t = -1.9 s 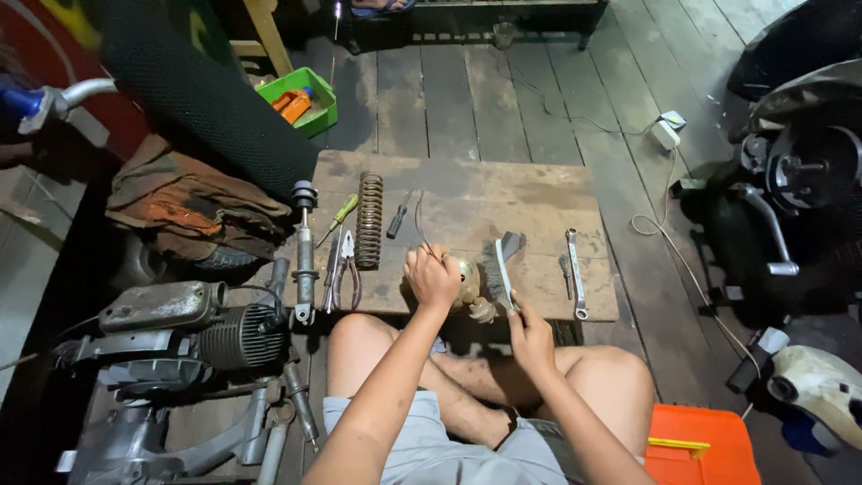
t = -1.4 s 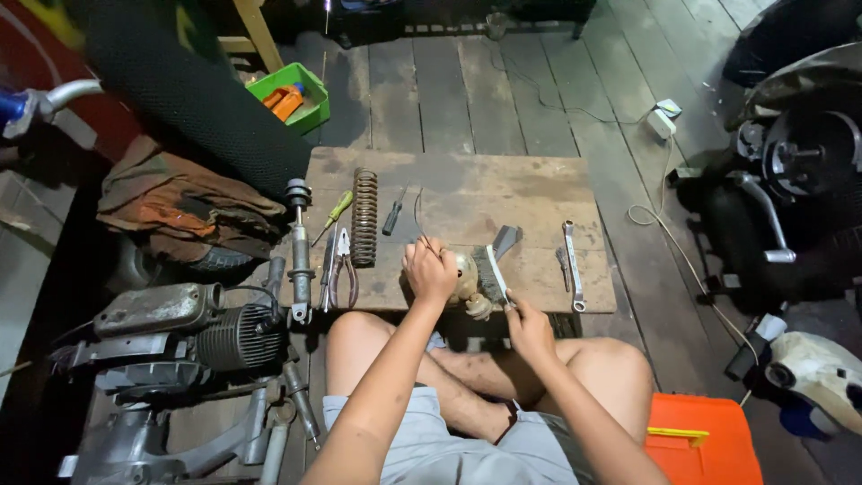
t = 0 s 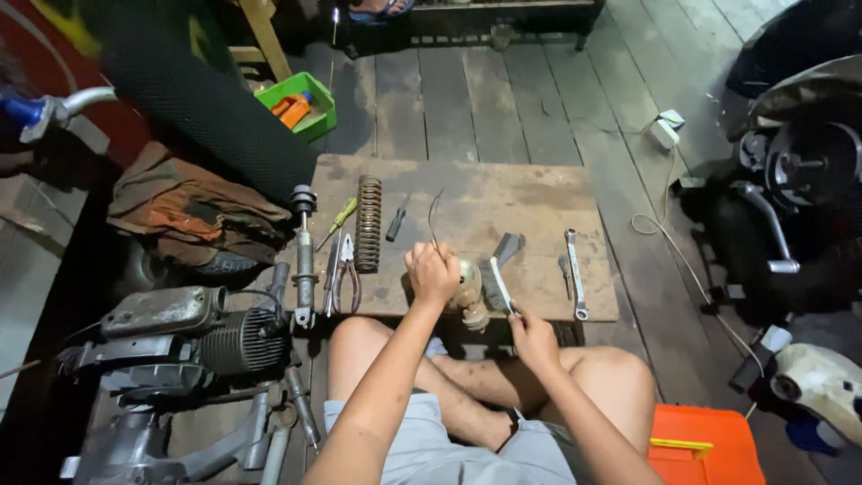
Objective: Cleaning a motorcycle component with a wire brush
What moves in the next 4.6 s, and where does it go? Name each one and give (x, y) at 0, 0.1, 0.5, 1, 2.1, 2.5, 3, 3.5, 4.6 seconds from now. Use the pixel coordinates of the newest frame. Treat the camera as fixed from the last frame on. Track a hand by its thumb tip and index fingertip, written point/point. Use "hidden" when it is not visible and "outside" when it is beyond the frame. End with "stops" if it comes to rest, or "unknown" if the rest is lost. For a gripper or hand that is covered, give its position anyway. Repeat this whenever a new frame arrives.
right hand: (511, 319)/(511, 310) (512, 317)/(515, 319) (512, 320)/(512, 310) (510, 319)/(506, 304) (513, 321)/(521, 301) (513, 320)/(522, 298) (512, 318)/(522, 312) stops

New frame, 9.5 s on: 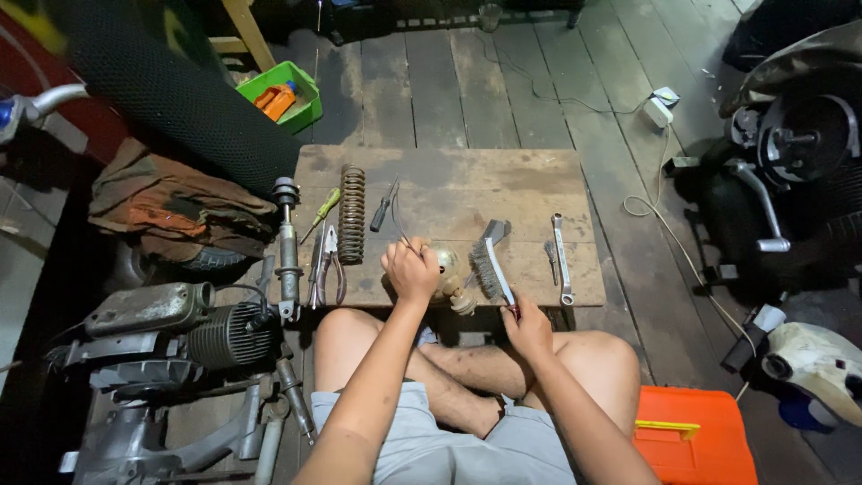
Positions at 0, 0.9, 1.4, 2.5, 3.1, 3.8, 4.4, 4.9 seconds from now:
right hand: (500, 310)/(511, 312) (500, 311)/(510, 299) (502, 310)/(510, 292) (498, 311)/(513, 313) (497, 310)/(512, 313) (500, 311)/(510, 295) stops

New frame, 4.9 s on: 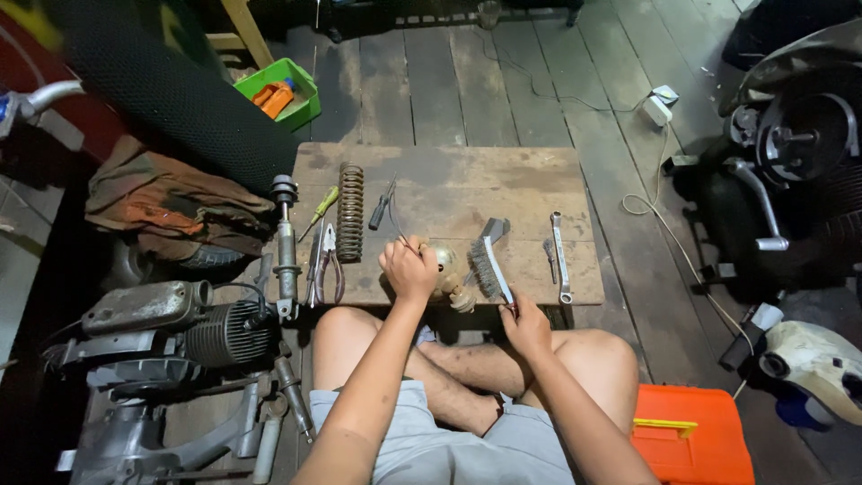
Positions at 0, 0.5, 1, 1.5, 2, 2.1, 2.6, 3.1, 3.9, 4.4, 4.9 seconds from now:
right hand: (499, 309)/(510, 290) (498, 309)/(509, 297) (500, 310)/(509, 288) (501, 311)/(509, 290) (499, 311)/(509, 298) (500, 310)/(509, 295) (500, 311)/(510, 292) (501, 311)/(510, 290) (500, 310)/(509, 295) (497, 309)/(507, 309) (497, 310)/(508, 307)

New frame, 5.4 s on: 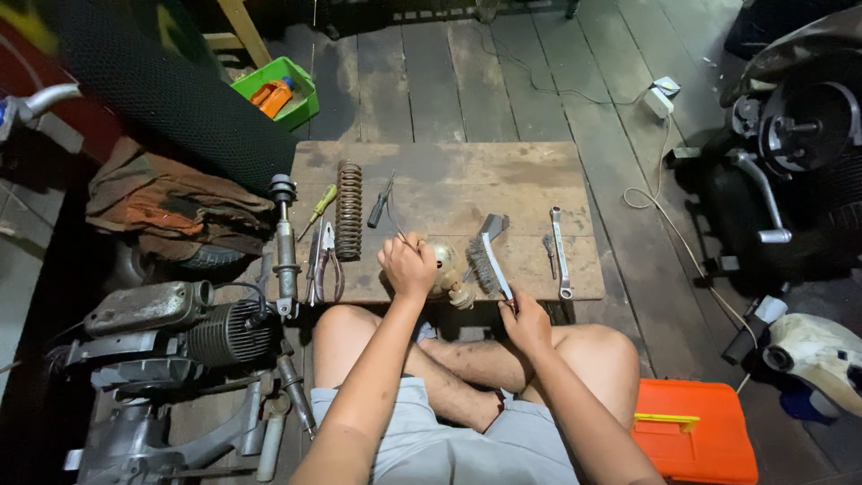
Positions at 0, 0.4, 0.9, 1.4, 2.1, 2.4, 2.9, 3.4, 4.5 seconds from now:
right hand: (499, 306)/(508, 287) (499, 306)/(509, 292) (499, 306)/(509, 292) (498, 305)/(509, 303) (498, 305)/(510, 299) (499, 306)/(510, 294) (498, 307)/(510, 299) (505, 296)/(506, 280) (493, 293)/(489, 282)

